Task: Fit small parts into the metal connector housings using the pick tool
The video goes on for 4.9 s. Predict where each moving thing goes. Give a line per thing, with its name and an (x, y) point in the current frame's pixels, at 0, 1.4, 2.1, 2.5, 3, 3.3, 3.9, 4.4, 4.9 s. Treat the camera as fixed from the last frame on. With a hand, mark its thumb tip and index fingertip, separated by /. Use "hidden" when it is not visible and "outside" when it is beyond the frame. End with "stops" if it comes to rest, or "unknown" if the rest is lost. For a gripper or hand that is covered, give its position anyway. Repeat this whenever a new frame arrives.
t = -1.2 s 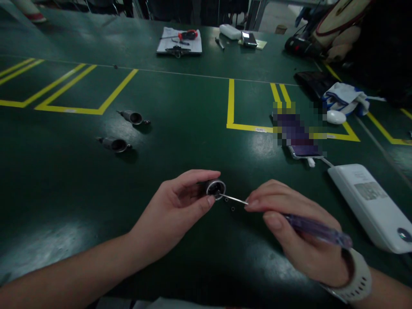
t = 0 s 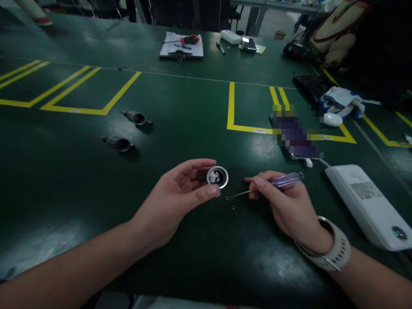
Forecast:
metal connector housing: (217, 178) (218, 186) (211, 188) (215, 181) (212, 174) (215, 181) (219, 188) (214, 195) (204, 166)
purple-handled pick tool: (272, 184) (282, 228) (291, 235) (272, 185) (260, 188) (265, 185) (283, 221) (271, 253) (290, 212)
small metal ring: (233, 207) (233, 207) (233, 207) (233, 207) (223, 208) (226, 200) hidden hidden hidden
left hand: (221, 188)/(217, 165) (223, 193)/(223, 174) (220, 190)/(221, 174) (222, 191)/(215, 170) (221, 187)/(215, 164) (224, 193)/(218, 171) (226, 197)/(227, 178) (218, 190)/(228, 181) (217, 177)/(219, 153)
right hand: (254, 182)/(252, 189) (250, 215)/(239, 208) (253, 218)/(244, 220) (255, 185)/(253, 194) (247, 186)/(244, 195) (263, 175)/(258, 187) (255, 211)/(242, 208) (245, 231)/(231, 228) (259, 201)/(249, 199)

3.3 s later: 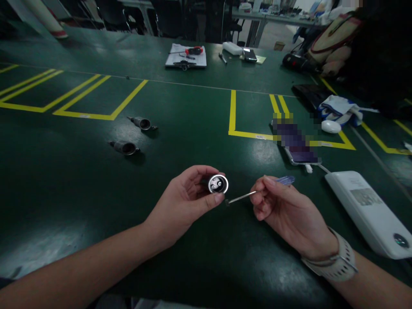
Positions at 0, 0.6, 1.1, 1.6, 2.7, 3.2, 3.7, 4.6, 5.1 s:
metal connector housing: (218, 185) (221, 191) (216, 198) (207, 170) (206, 138) stops
purple-handled pick tool: (265, 189) (282, 223) (271, 253) (288, 214) (240, 156) (233, 148) stops
left hand: (226, 196)/(220, 175) (228, 200)/(229, 182) (220, 194)/(230, 184) (219, 180)/(221, 158) (216, 139)/(208, 141) stops
right hand: (263, 179)/(258, 190) (255, 214)/(243, 210) (245, 232)/(233, 229) (259, 204)/(249, 202) (225, 149)/(219, 152) (233, 141)/(223, 145) (230, 145)/(222, 149) stops

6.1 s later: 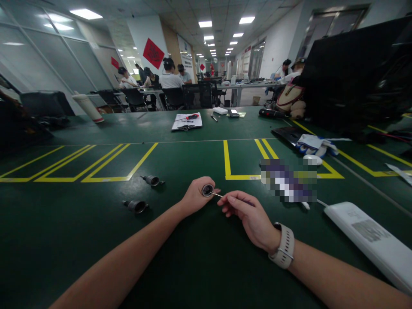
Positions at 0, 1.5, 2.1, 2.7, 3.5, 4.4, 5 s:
purple-handled pick tool: (230, 200) (234, 199) (234, 201) (233, 201) (231, 198) (240, 198) (241, 200)
right hand: (228, 197)/(222, 201) (229, 197)/(223, 202) (227, 199)/(221, 203) (226, 199)/(219, 203) (229, 195)/(225, 202) (233, 194)/(229, 202) (233, 196)/(230, 206)

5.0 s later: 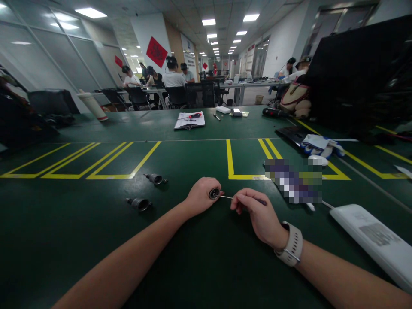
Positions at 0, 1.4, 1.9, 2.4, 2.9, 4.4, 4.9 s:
purple-handled pick tool: (246, 200) (239, 201) (239, 202) (240, 201) (238, 198) (238, 200) (239, 202)
right hand: (238, 196)/(234, 205) (231, 196)/(225, 204) (231, 199)/(224, 205) (232, 196)/(227, 204) (235, 194)/(230, 201) (239, 193)/(240, 202) (230, 199)/(226, 208)

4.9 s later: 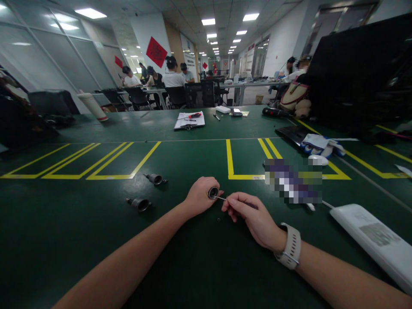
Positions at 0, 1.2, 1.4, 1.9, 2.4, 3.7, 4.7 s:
metal connector housing: (213, 192) (215, 196) (214, 196) (215, 198) (214, 196) (211, 189) (196, 182)
purple-handled pick tool: (238, 203) (239, 203) (237, 198) (241, 201) (238, 198) (248, 197) (214, 293)
left hand: (222, 192)/(216, 195) (217, 192)/(217, 196) (218, 193)/(217, 197) (217, 193)/(217, 197) (218, 193)/(217, 198) (217, 190)/(214, 192) (207, 181)/(200, 184)
right hand: (229, 199)/(224, 208) (230, 198)/(228, 210) (235, 193)/(233, 202) (232, 196)/(230, 208) (238, 191)/(238, 199) (242, 190)/(243, 201) (215, 304)/(196, 295)

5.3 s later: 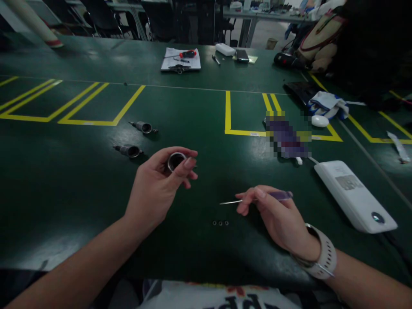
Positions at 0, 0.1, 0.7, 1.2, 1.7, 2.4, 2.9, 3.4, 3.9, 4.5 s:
metal connector housing: (177, 162) (194, 160) (209, 178) (221, 193) (222, 196) (223, 200) (212, 184) (211, 184) (216, 191) (213, 191)
purple-handled pick tool: (261, 198) (265, 201) (263, 234) (262, 219) (257, 220) (266, 197) (260, 209) (263, 237) (250, 243) (260, 241)
small metal ring: (227, 223) (227, 223) (227, 223) (224, 217) hidden hidden (222, 212) (222, 200) (217, 198) hidden
left hand: (195, 160)/(195, 154) (198, 162)/(200, 153) (209, 182)/(211, 168) (222, 201)/(227, 182) (224, 205)/(232, 191) (222, 207)/(234, 194) (212, 188)/(215, 173) (213, 190)/(216, 174) (219, 197)/(223, 185) (217, 194)/(220, 183)
right hand: (253, 194)/(244, 207) (255, 190)/(252, 211) (243, 227)/(249, 245) (243, 213)/(244, 232) (238, 216)/(236, 227) (252, 191)/(246, 203) (243, 204)/(242, 219) (247, 231)/(233, 226) (234, 234)/(226, 229) (244, 238)/(233, 231)

